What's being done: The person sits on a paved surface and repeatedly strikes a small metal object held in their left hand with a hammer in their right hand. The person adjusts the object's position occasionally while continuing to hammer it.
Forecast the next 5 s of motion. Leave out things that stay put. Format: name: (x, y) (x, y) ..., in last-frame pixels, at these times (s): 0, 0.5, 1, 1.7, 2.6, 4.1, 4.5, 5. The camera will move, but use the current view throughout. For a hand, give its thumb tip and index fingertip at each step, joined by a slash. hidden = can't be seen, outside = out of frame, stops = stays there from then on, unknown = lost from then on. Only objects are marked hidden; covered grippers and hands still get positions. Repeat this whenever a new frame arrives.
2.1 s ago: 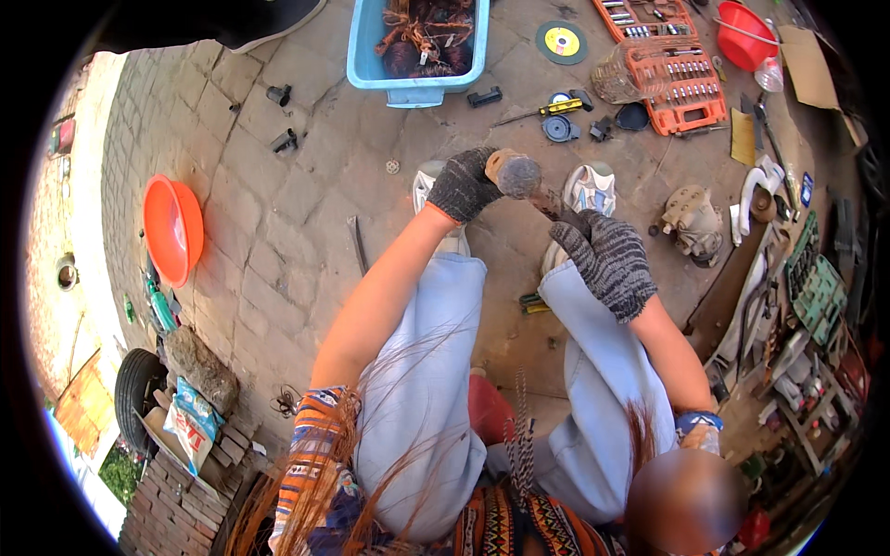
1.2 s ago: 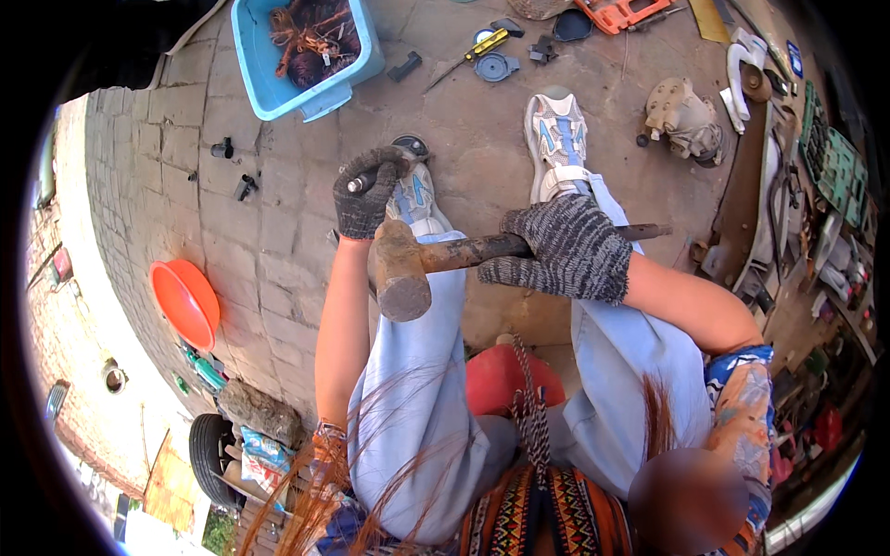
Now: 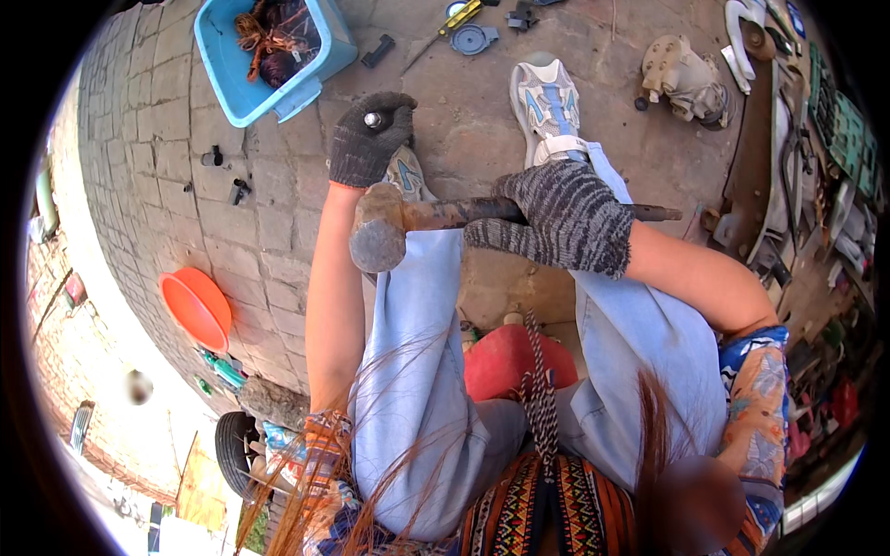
rusty sledge hammer with wooden handle: (442, 214) (439, 212) (446, 166) (426, 291) (427, 285) (491, 263) (469, 245) (472, 268)
screwdriver with metal striking cap: (374, 121) (380, 140) (378, 152) (376, 170) (371, 176) (406, 179) (413, 183) (405, 213)
left hand: (407, 114)/(409, 105) (412, 127)/(415, 118) (417, 155)/(420, 133) (404, 156)/(407, 142) (392, 156)/(392, 143) (422, 164)/(430, 152) (426, 177)/(432, 158) (420, 191)/(426, 175)
right hand: (471, 245)/(521, 217) (473, 243)/(522, 207) (480, 215)/(515, 178) (468, 301)/(488, 224) (466, 296)/(487, 225) (510, 278)/(520, 229) (487, 272)/(518, 233) (494, 286)/(504, 238)

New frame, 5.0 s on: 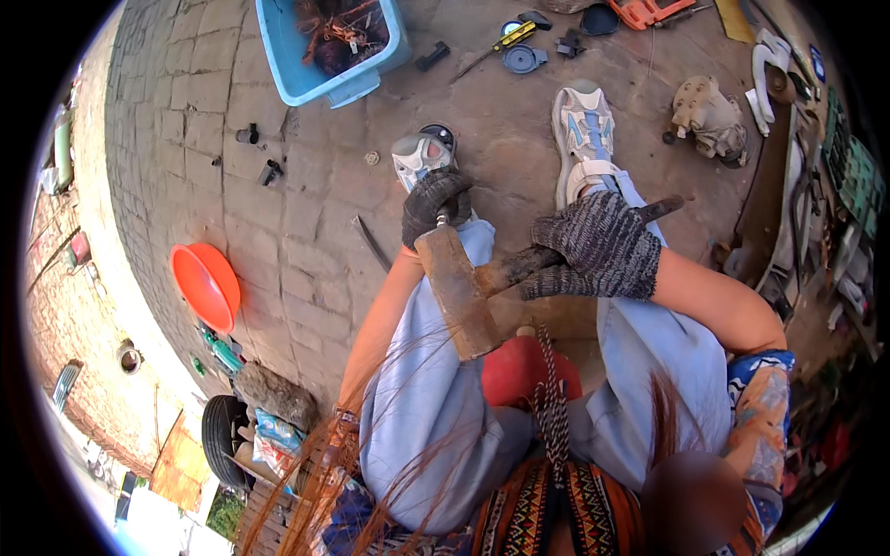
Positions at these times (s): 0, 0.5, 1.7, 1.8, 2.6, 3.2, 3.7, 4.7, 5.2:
rusty sledge hammer with wooden handle: (510, 271) (494, 277) (474, 260) (467, 285) (484, 258) (498, 321) (512, 275) (534, 233) (528, 282)
screwdriver with metal striking cap: (444, 214) (449, 210) (423, 191) (432, 208) (461, 206) (462, 200) (480, 193) (470, 204) (465, 210)
left hand: (461, 195)/(469, 180) (465, 200)/(473, 184) (450, 187)/(452, 171) (454, 191)/(456, 174) (475, 189)/(474, 173) (470, 185)/(475, 166) (483, 176)/(484, 161) (475, 184)/(478, 164) (472, 189)/(478, 169)
right hand: (532, 290)/(542, 247) (517, 300)/(546, 262) (491, 281)/(521, 242) (485, 292)/(512, 249) (498, 285)/(529, 246) (519, 324)/(526, 275) (536, 292)/(537, 243) (547, 268)/(570, 234) (550, 291)/(570, 249)

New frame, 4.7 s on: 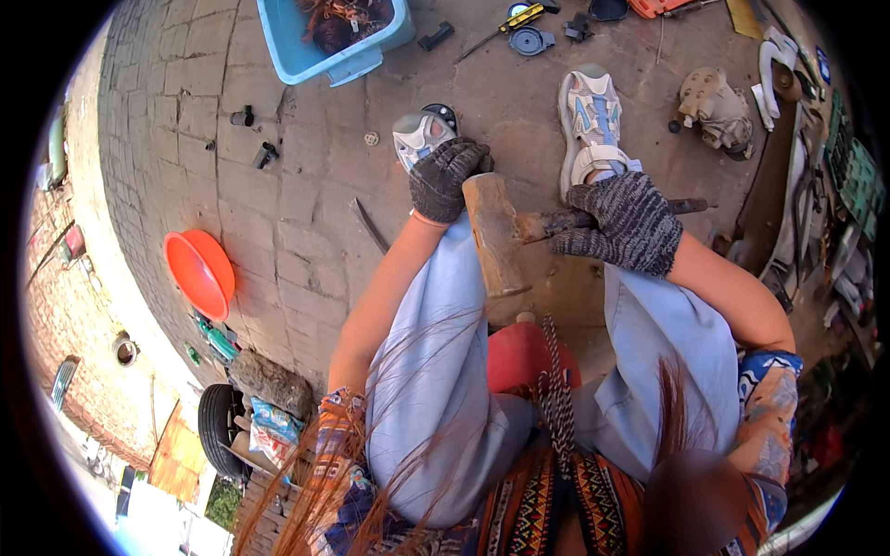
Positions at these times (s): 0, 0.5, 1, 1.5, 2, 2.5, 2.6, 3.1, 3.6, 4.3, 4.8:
rusty sledge hammer with wooden handle: (541, 225) (532, 275) (526, 239) (512, 307) (504, 289) (505, 238) (506, 253) (522, 233) (534, 272) (526, 253) (541, 230)
screwdriver with metal striking cap: (474, 195) (468, 200) (464, 199) (460, 199) (455, 191) (453, 188) (451, 191) (464, 184) (477, 178) (480, 188) (474, 170)
left hand: (479, 174)/(482, 154) (476, 179)/(483, 159) (476, 184)/(482, 165) (466, 179)/(474, 159) (463, 177)/(472, 157) (466, 177)/(473, 156) (466, 179)/(472, 158) (488, 165)/(483, 153) (477, 160)/(481, 143) (474, 164)/(482, 145) (471, 156)/(478, 136)
right hand: (555, 261)/(576, 226) (556, 284)/(576, 242) (546, 260)/(567, 227) (534, 301)/(544, 256) (526, 285)/(537, 242) (523, 263)/(549, 226) (524, 269)/(552, 233) (538, 252)/(559, 221) (548, 284)/(562, 239) (546, 276)/(567, 232) (555, 244)/(578, 212)

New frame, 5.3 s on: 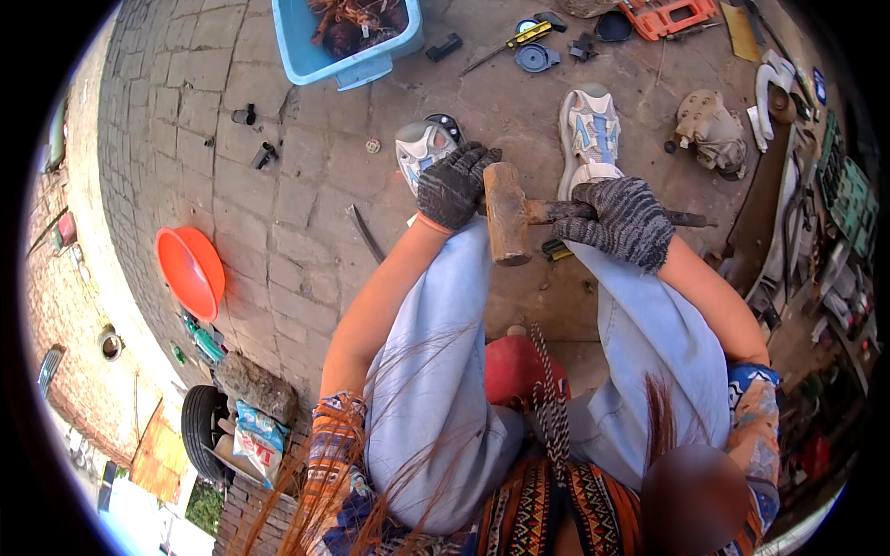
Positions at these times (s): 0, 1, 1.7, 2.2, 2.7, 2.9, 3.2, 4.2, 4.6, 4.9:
rusty sledge hammer with wooden handle: (548, 213) (587, 302) (562, 249) (601, 162) (654, 132) (651, 133) stops
screwdriver with metal striking cap: (482, 176) (497, 177) (493, 178) (480, 202) (351, 186) (344, 194) (329, 192) (317, 185) (308, 188) (364, 199)
left hand: (486, 182)/(496, 156) (490, 164)/(497, 145) (483, 160)/(491, 139) (482, 175)/(490, 154) (376, 148)/(381, 142) (368, 152)/(376, 143) (356, 148)/(366, 141) (343, 142)/(351, 135) (333, 144)/(341, 135) (402, 165)/(408, 152)
right hand: (558, 231)/(582, 208) (591, 295)/(593, 242) (579, 271)/(589, 235) (605, 187)/(622, 180) (647, 147)/(663, 144) (577, 110)/(576, 95) (459, 113)/(432, 106) (452, 141)/(437, 114) (457, 142)/(447, 114) (468, 133)/(461, 111)

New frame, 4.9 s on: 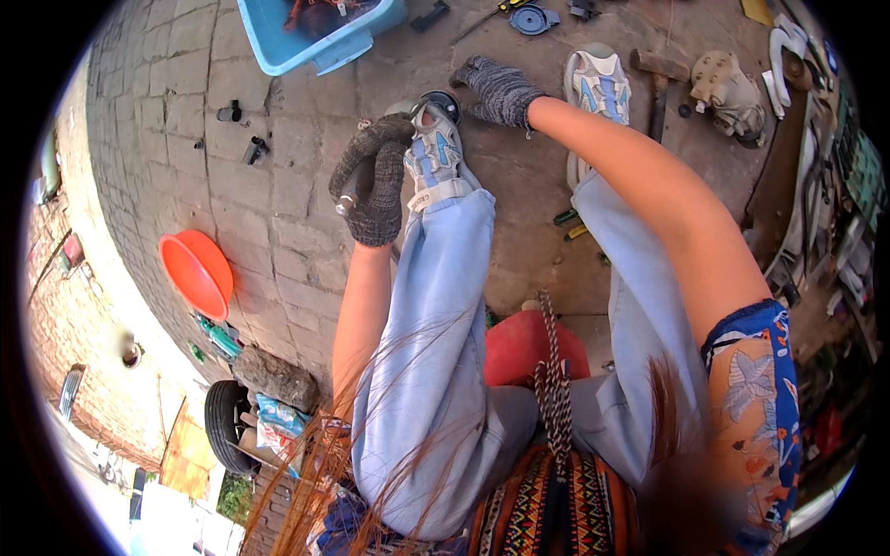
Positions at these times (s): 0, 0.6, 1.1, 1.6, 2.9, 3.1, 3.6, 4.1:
rusty sledge hammer with wooden handle: (658, 99) (658, 99) (658, 99) (658, 99) (658, 99) (658, 99) (669, 98) (714, 104)
screwdriver with metal striking cap: (357, 185) (482, 206) (477, 208) (473, 204) (452, 206) (457, 201) (444, 195) (447, 189)
left hand: (396, 145)/(401, 130) (486, 200)/(497, 179) (482, 202)/(496, 181) (476, 197)/(491, 174) (471, 190)/(476, 176) (475, 185)/(481, 176) (467, 185)/(470, 172) (469, 186)/(468, 169)
right hand: (468, 103)/(460, 81) (488, 155)/(479, 149) (459, 142)/(465, 152) (465, 123)/(451, 96) (569, 94)/(577, 96) (667, 130)/(680, 129) (666, 131)/(653, 137) (694, 136)/(695, 136)

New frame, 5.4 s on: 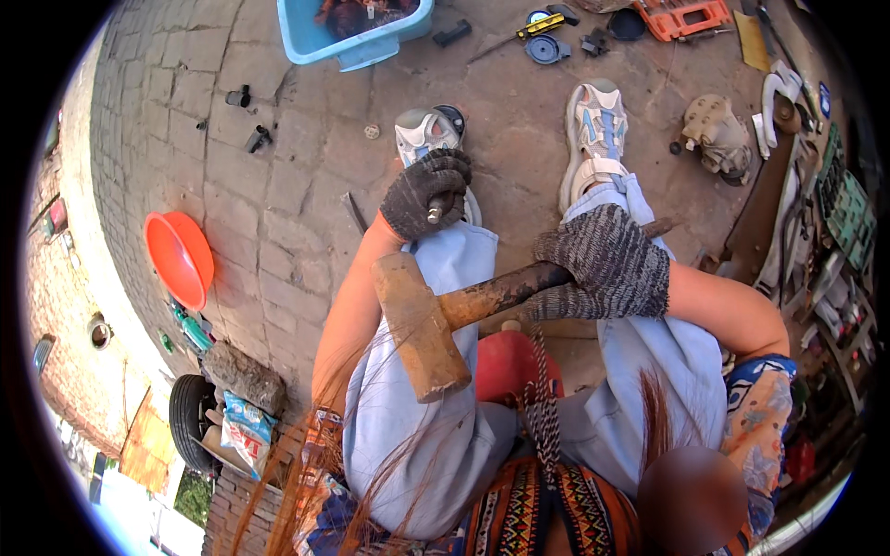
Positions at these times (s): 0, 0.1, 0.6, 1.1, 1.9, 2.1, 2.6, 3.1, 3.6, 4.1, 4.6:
rusty sledge hammer with wooden handle: (484, 297) (479, 341) (444, 321) (428, 306) (459, 264) (475, 245) (483, 244) (491, 241) (494, 239) (536, 263) (524, 237)
screwdriver with metal striking cap: (438, 207) (435, 205) (434, 202) (436, 209) (431, 204) (452, 197) (455, 198) (457, 199) (464, 196) (467, 191) (459, 184)
left hand: (459, 204)/(463, 188) (455, 203)/(462, 188) (453, 202)/(459, 187) (459, 197)/(465, 190) (459, 193)/(463, 175) (462, 182)/(470, 163) (472, 190)/(474, 170) (468, 190)/(474, 168) (473, 179)/(475, 163) (476, 172)/(480, 152) (463, 171)/(470, 151)
right hand: (531, 320)/(552, 268) (529, 335)/(547, 280) (499, 322)/(528, 268) (492, 323)/(519, 269) (505, 285)/(532, 251) (512, 268)/(548, 243) (519, 268)/(551, 242) (517, 270)/(554, 247) (523, 266)/(555, 243) (564, 290)/(583, 240) (541, 258)/(577, 231)

